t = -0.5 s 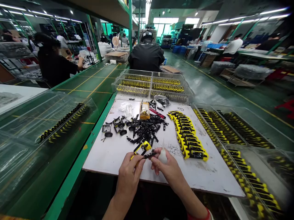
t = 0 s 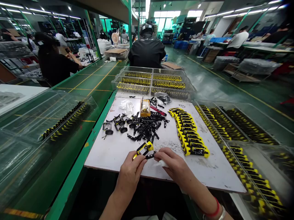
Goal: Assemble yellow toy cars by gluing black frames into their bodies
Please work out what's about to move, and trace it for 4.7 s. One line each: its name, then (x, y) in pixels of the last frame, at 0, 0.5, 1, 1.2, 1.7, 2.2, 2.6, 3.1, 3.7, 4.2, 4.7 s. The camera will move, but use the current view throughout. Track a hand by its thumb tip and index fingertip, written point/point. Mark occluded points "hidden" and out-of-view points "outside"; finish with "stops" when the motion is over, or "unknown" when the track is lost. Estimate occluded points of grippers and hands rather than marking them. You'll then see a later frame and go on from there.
yellow toy car body: (143, 150) (145, 153) (142, 153) (143, 154) (147, 155) (148, 156) (146, 159) stops
white glue bottle: (162, 163) (159, 167) (166, 173) (165, 179) (161, 175) (158, 173) (159, 163) (157, 159) (155, 161) (156, 160) (158, 160)
small black plastic frame piece: (150, 156) (150, 158) (154, 162) (150, 167) (148, 162) (149, 160) (146, 163) stops
left hand: (144, 160)/(147, 158) (144, 162)/(147, 161) (141, 159)/(137, 147) (139, 156)/(137, 147) (142, 159)/(142, 149) (143, 161)/(143, 149) (143, 154)/(144, 151) (143, 155)/(147, 153) (143, 154)/(146, 152) (145, 158)/(145, 152) (145, 158)/(146, 152)
right hand: (163, 160)/(155, 160) (160, 163)/(155, 165) (164, 167)/(159, 166) (161, 168)/(155, 168) (158, 166)/(153, 164) (158, 166)/(153, 165) (157, 163)/(154, 162) (154, 161)/(155, 163) (156, 161)/(153, 161) (154, 161)/(152, 161) (155, 162)/(154, 162)

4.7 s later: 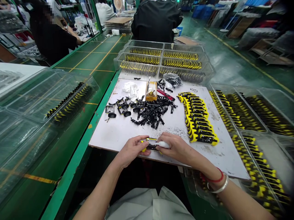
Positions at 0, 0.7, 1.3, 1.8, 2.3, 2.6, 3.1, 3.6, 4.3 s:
white glue bottle: (163, 144) (161, 148) (172, 140) (169, 143) stops
left hand: (150, 142)/(150, 137) (149, 140)/(150, 136) (151, 144)/(148, 135) (152, 146)/(149, 136) (152, 148)/(149, 137) (152, 149)/(150, 137) (149, 148)/(146, 134) (149, 143)/(148, 136) (147, 144)/(147, 133)
right hand: (159, 146)/(158, 146) (161, 149)/(159, 147) (162, 141)/(162, 137) (158, 145)/(157, 144) (158, 145)/(157, 145) (158, 147)/(157, 145) (159, 149)/(158, 144) (158, 146)/(158, 146) (159, 143)/(158, 139)

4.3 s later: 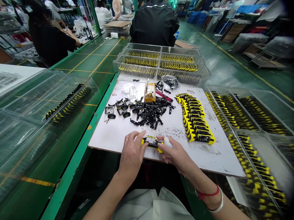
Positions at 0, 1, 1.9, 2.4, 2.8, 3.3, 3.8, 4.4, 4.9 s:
yellow toy car body: (152, 142) (155, 149) (148, 141) (147, 137) stops
white glue bottle: (168, 142) (164, 138) (159, 127) (172, 135) (163, 137) (162, 136) (168, 137) (170, 146) (169, 146)
left hand: (147, 144)/(146, 133) (151, 155)/(154, 149) (147, 150)/(144, 136) (148, 147)/(143, 133) stops
right hand: (158, 142)/(157, 139) (155, 139)/(160, 145) (156, 129)/(155, 125) (163, 133)/(165, 130) (156, 134)/(157, 132) (156, 134)/(156, 132) (161, 135)/(161, 133) (164, 143)/(164, 142) (163, 144)/(163, 142)

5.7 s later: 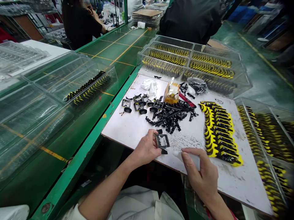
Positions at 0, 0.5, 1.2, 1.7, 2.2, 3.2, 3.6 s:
white glue bottle: (192, 159) (188, 125) (184, 93) (204, 122) (193, 127) (204, 138) (226, 104)
thin metal pick tool: hidden hidden (176, 84) (182, 115) (172, 126) (174, 137) (202, 101)
left hand: (160, 151)/(160, 135) (160, 150)/(159, 134) (160, 145)/(158, 130) stops

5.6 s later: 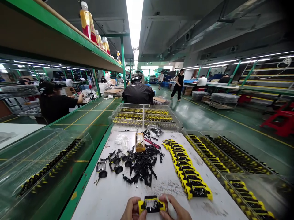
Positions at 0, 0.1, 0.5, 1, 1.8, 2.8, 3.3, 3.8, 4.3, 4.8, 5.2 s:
yellow toy car body: hidden hidden hidden (151, 202) (202, 199) stops
white glue bottle: hidden hidden hidden (166, 206) (226, 209) (194, 215) (174, 218) (162, 166) (150, 163) (162, 180) (159, 210)
yellow toy car body: (102, 167) (102, 167) (102, 167) (102, 167) (102, 167) (102, 167) (96, 168) (120, 193) (120, 211) (134, 213) outside
small black plastic frame piece: hidden hidden hidden hidden hidden hidden hidden hidden hidden (148, 182) (146, 196)

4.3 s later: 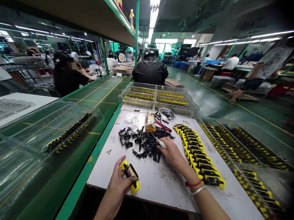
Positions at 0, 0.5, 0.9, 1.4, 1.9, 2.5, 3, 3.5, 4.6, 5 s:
white glue bottle: (162, 144) (175, 160) (170, 184) (172, 197) (177, 198) (179, 203) (180, 217) (168, 205) (166, 187) (167, 188)
yellow toy car body: (130, 177) (143, 180) (150, 188) (152, 189) (155, 195) (155, 198) (157, 186) (156, 184) (153, 186) (153, 187)
small black plastic frame piece: hidden (160, 160) (158, 171) (154, 175) (163, 185) (163, 188) (162, 193) (158, 189) (156, 192) (156, 193)
left hand: (134, 173)/(126, 157) (143, 172)/(140, 167) (156, 187)/(157, 180) (157, 186)/(155, 194) (157, 194)/(157, 199) (156, 188)/(156, 187) (152, 180)/(154, 175) (152, 180)/(154, 176) (154, 181)/(157, 178) (155, 184)/(158, 180)
right hand: (159, 145)/(157, 143) (164, 160)/(163, 159) (162, 179)/(160, 176) (162, 196)/(154, 185) (178, 188)/(168, 187) (175, 193)/(171, 192) (172, 202)/(165, 199) (168, 198)/(164, 198) (166, 189)/(164, 188) (166, 191)/(165, 189)

